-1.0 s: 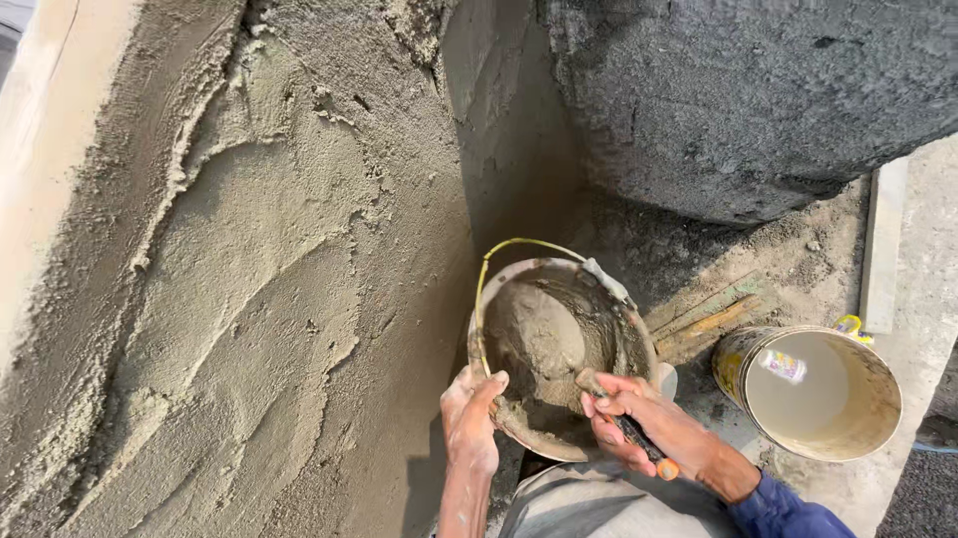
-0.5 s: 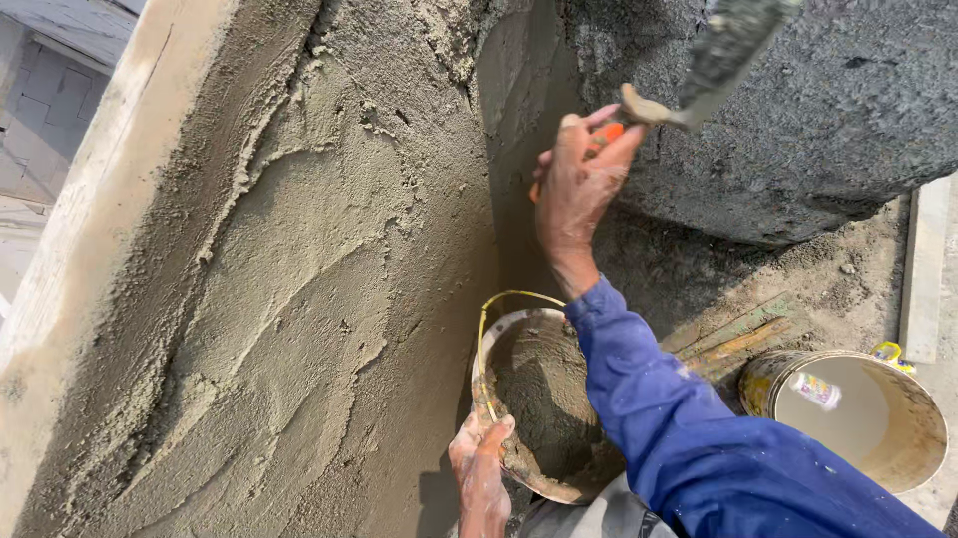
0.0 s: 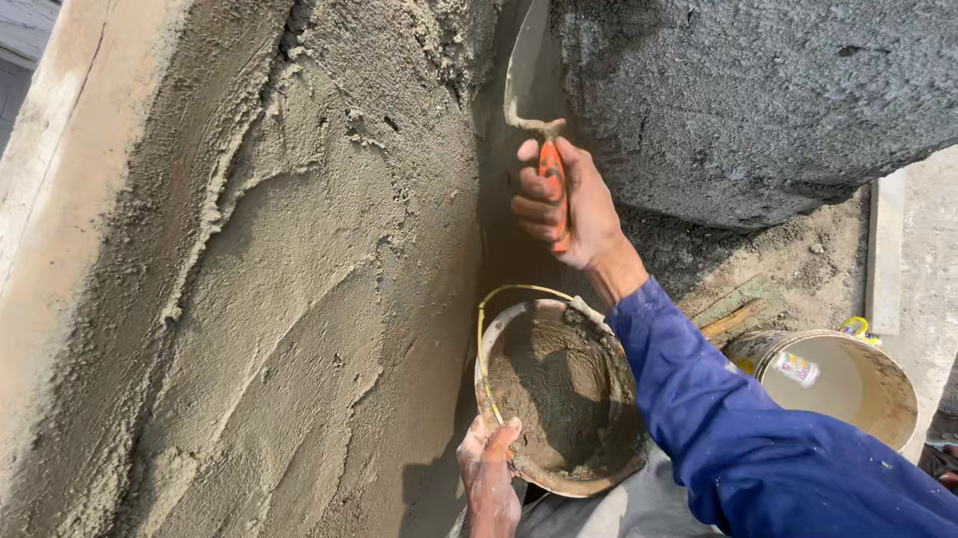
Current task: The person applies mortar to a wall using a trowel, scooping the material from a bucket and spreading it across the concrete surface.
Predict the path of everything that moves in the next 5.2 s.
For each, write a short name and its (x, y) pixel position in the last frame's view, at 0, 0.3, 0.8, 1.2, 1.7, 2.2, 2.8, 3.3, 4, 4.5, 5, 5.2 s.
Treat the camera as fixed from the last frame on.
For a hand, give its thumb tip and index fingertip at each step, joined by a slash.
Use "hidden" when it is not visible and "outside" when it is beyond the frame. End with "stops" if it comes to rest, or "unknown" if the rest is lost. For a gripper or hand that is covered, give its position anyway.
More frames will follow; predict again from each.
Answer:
orange-handled trowel: (533, 124) (473, 192) (486, 163) (566, 70) (595, 17) (555, 124) (648, 354) (649, 400) (847, 166) (542, 159) (476, 57) (444, 123)
mortar bucket with yellow wire handle: (560, 395) (551, 399) (576, 392) (586, 383) (571, 374) (581, 364) (601, 363) (661, 376) (596, 374) (570, 384) (579, 377) (576, 374)
left hand: (516, 424)/(508, 409) (518, 410)/(511, 398) (532, 410)/(529, 401) (541, 400)/(538, 386) (531, 390)/(524, 375) (539, 384)/(533, 368) (571, 376)/(560, 372) (626, 363)/(622, 352) (542, 396)/(530, 379) (535, 408)/(521, 393) (540, 401)/(531, 385) (537, 394)/(527, 380)
right hand: (557, 143)/(526, 156) (500, 205)/(485, 239) (522, 178)/(506, 219) (590, 72)/(565, 112) (628, 22)/(607, 73) (577, 123)/(560, 161) (669, 387)/(682, 365) (664, 427)/(677, 430) (722, 221)/(770, 173) (523, 222)/(522, 196) (520, 72)/(479, 119) (491, 131)/(459, 186)

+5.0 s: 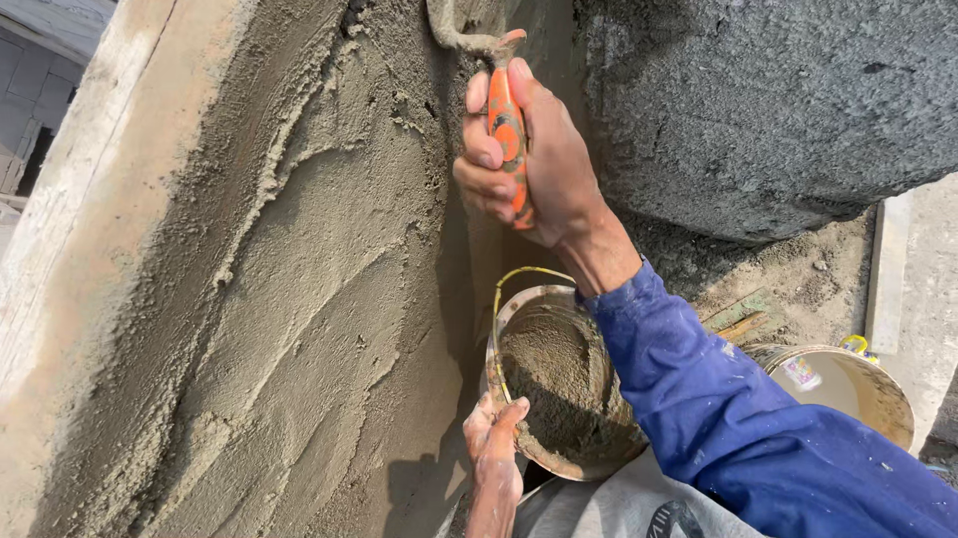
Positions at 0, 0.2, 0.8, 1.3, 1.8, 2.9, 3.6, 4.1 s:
orange-handled trowel: (482, 45) (444, 110) (661, 326) (654, 450) (902, 94) outside (406, 140) (538, 27)
mortar bucket with yellow wire handle: (566, 383) (563, 380) (620, 346) (662, 395) (570, 416) (568, 405) (554, 403) (556, 399)
left hand: (523, 404)/(517, 387) (521, 396)/(513, 381) (579, 354)/(570, 354) (607, 379)/(589, 350) (512, 431)/(504, 407) (511, 413)/(509, 395) stops
right hand: (526, 65)/(481, 109) (491, 122)/(454, 175) (671, 352)/(682, 341) (669, 471)/(677, 488) (755, 184)/(781, 140) outside/(551, 17) (440, 156)/(420, 215) (540, 16)/(519, 72)

